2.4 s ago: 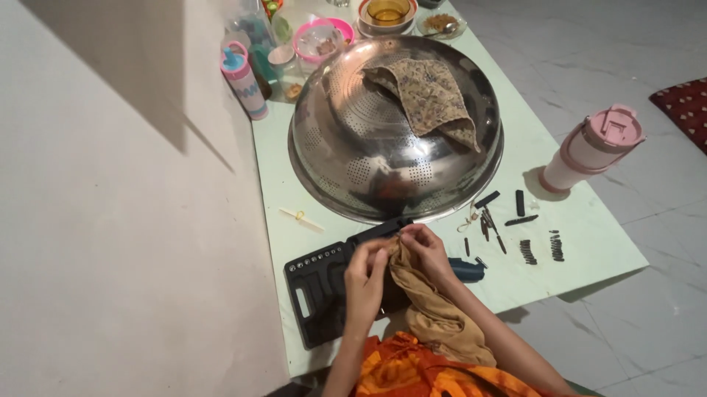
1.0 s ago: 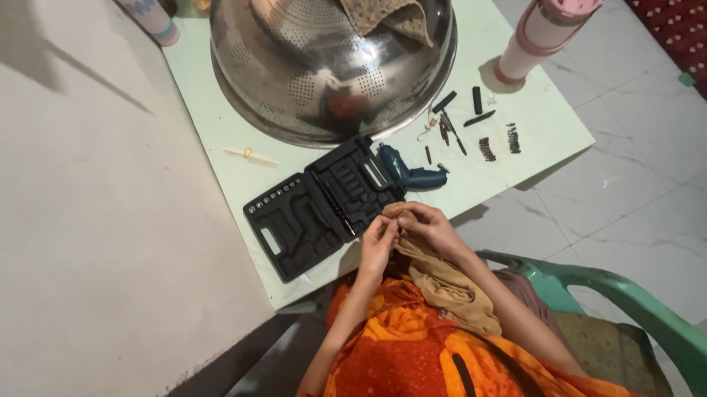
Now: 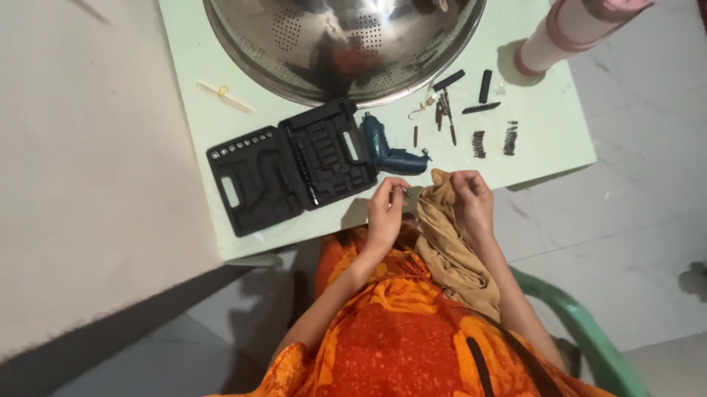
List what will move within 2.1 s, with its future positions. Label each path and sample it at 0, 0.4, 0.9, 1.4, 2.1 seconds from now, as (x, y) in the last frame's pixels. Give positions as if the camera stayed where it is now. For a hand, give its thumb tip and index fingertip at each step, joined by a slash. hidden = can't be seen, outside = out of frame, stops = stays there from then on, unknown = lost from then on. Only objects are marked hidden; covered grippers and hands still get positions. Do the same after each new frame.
tan cloth: (451, 248) (500, 239) (506, 220) (504, 239) (410, 221)
small metal screwdriver bit: (402, 190) (438, 194) (428, 193) (430, 184) hidden
left hand: (402, 187)/(407, 188) (427, 198)/(435, 188) (437, 188)/(432, 182) (441, 181)/(429, 173) (377, 140)/(369, 120)
right hand: (455, 175)/(454, 178) (465, 184)/(459, 172) (493, 156)/(491, 146) (455, 185)/(440, 173) (400, 121)/(389, 123)

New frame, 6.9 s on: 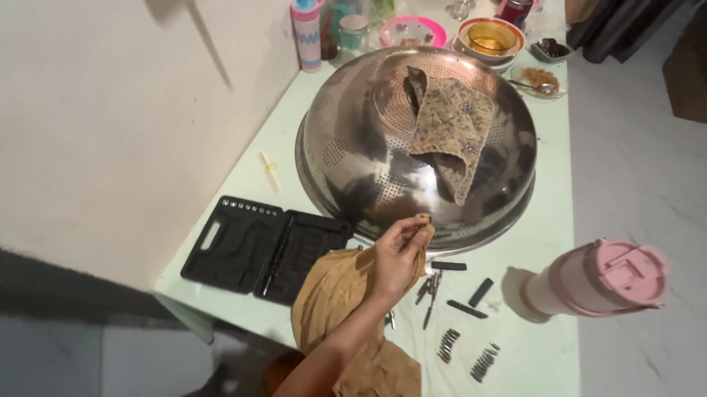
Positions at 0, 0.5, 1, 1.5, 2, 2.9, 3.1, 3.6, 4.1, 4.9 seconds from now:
tan cloth: (351, 325) (347, 305) (348, 311) (348, 303) stops
left hand: (426, 232)/(425, 219) (404, 230)/(404, 222) (395, 234)/(395, 223) (388, 227)/(388, 219) (386, 236)/(390, 225) (382, 232)/(383, 225) (386, 236)/(384, 224) (383, 237)/(383, 220) (384, 237)/(386, 233) (374, 235)/(384, 221)

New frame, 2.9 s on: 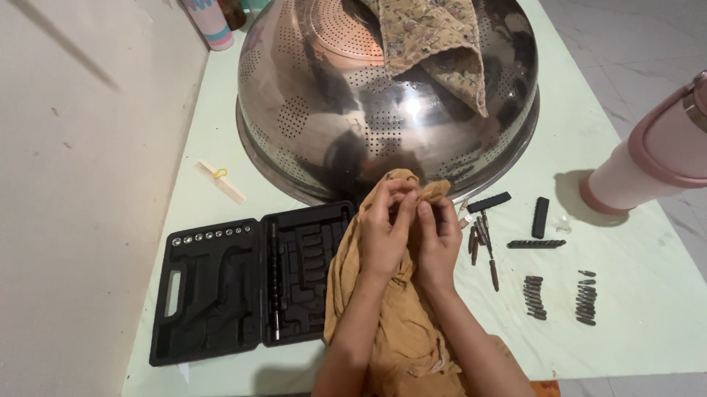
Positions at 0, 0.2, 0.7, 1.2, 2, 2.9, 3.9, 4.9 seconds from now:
tan cloth: (395, 309) (396, 310) (395, 309) (396, 312) (396, 310) (470, 320) outside (447, 332)
black bit holder strip: (488, 202) (488, 202) (488, 202) (488, 202) (488, 202) (488, 202) (485, 198) (505, 172)
small metal screwdriver bit: hidden hidden (423, 198) hidden hidden (477, 299) hidden hidden
left hand: (414, 195)/(410, 186) (421, 199)/(411, 184) (418, 202)/(408, 178) (419, 200)/(419, 194) (406, 202)/(414, 177) (475, 304)/(467, 290) (477, 208)/(469, 201) (485, 163)/(496, 163)
right hand: (423, 206)/(421, 198) (428, 207)/(421, 203) (426, 206)/(424, 194) (428, 206)/(424, 200) (420, 211)/(414, 194) (515, 362)/(507, 304) outside (496, 189)/(513, 154)

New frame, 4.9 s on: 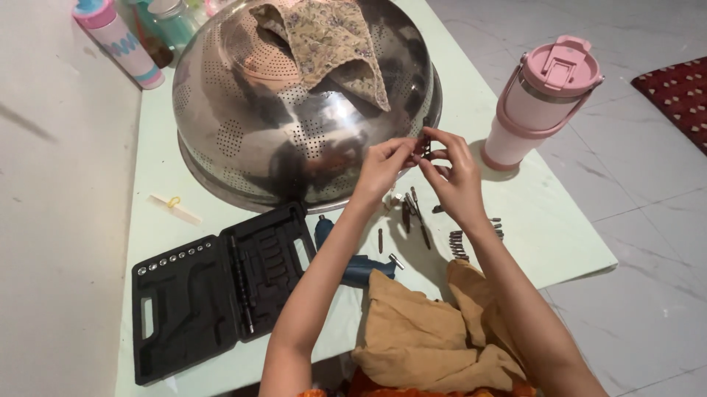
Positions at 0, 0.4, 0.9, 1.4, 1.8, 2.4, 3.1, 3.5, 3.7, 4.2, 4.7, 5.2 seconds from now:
black bit holder strip: (424, 147) (432, 154) (385, 127) (392, 131) (388, 134) (393, 131) (376, 149) (393, 147) (387, 142) stops
small metal screwdriver bit: hidden (409, 137) (386, 131) (359, 124) (362, 127) (364, 128) (377, 136) (387, 129) (403, 121) (419, 115) (409, 121) (392, 128)
left hand: (410, 143)/(420, 141) (405, 142)/(405, 129) (367, 136)/(362, 124) (353, 127)/(344, 116) (362, 134)/(348, 123) (365, 136)/(348, 127) (362, 132)/(371, 125) (388, 148)/(377, 112) (384, 145)/(375, 111) (387, 148)/(376, 111) (387, 146)/(369, 116) (392, 145)/(378, 119)
right hand: (420, 162)/(426, 130) (431, 162)/(434, 140) (391, 133)/(389, 116) (387, 130)/(382, 116) (383, 134)/(382, 116) (384, 132)/(396, 112) (379, 141)/(382, 125) (394, 133)/(395, 119) (402, 128)/(408, 115) (422, 121)/(428, 106) (412, 128)/(418, 111) (399, 138)/(406, 122)

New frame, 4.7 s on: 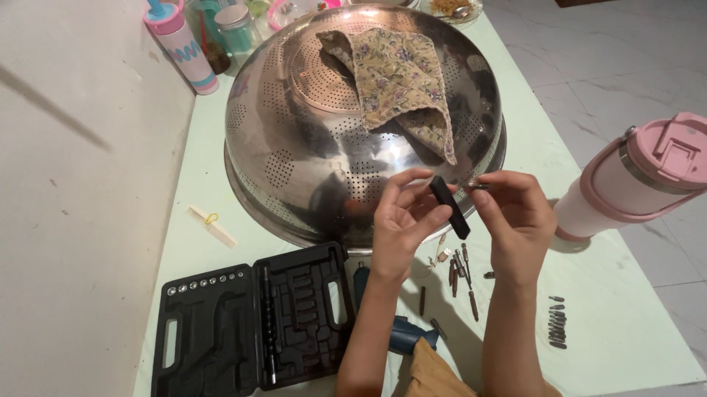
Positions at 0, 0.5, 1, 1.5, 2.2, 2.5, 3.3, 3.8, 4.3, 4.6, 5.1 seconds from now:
black bit holder strip: (450, 206) (446, 205) (442, 201) (439, 203) (437, 209) (438, 211) (430, 214) (435, 202) stops
small metal screwdriver bit: (476, 186) (455, 191) (449, 194) (442, 196) (440, 202) (438, 198) hidden hidden hidden hidden hidden
left hand: (447, 211)/(429, 173) (451, 209)/(438, 177) (442, 207)/(432, 177) (448, 213)/(430, 180) (443, 214)/(433, 187) (439, 212)/(433, 188) (416, 201)/(419, 178) (404, 203)/(404, 173) (405, 203)/(398, 179) stops
right hand: (478, 194)/(489, 176) (462, 203)/(473, 188) (447, 207)/(458, 196) (445, 211)/(454, 192) (440, 211)/(448, 192) (438, 211)/(452, 186) (438, 210)/(461, 178) (427, 216)/(437, 181) (427, 217)/(431, 183) stops

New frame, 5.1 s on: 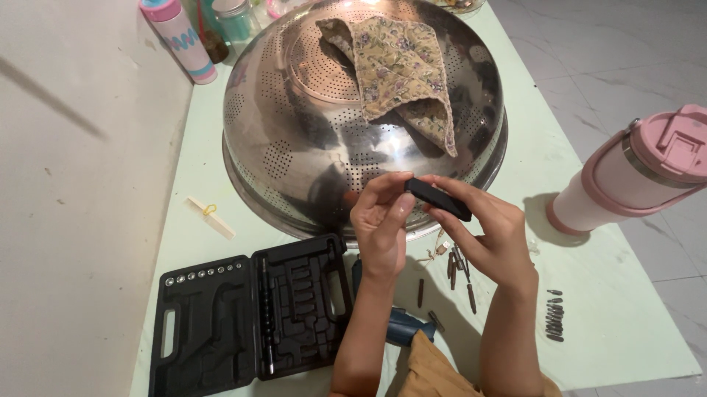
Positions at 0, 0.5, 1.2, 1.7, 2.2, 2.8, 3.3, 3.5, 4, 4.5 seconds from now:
black bit holder strip: (439, 200) (436, 201) (442, 202) (439, 208) (438, 213) (402, 230) (396, 233) (400, 224) (411, 229) hidden
small metal screwdriver bit: hidden hidden (415, 179) hidden hidden hidden (386, 197) (392, 187) hidden hidden
left hand: (409, 200)/(403, 175) (405, 198)/(399, 176) (405, 200)/(411, 162) (398, 209)/(411, 179) (400, 211)/(413, 181) (379, 210)/(396, 189) (370, 214)/(389, 194) (376, 206)/(390, 183) (397, 205)/(407, 195) (446, 245)/(440, 244)
right hand: (432, 213)/(435, 178) (430, 216)/(432, 178) (436, 216)/(441, 179) (435, 221)/(440, 183) (432, 230)/(444, 180) (662, 243)/(682, 227) (545, 301)/(541, 282) (545, 305)/(541, 289) (510, 303)/(526, 287) (516, 288)/(547, 256)

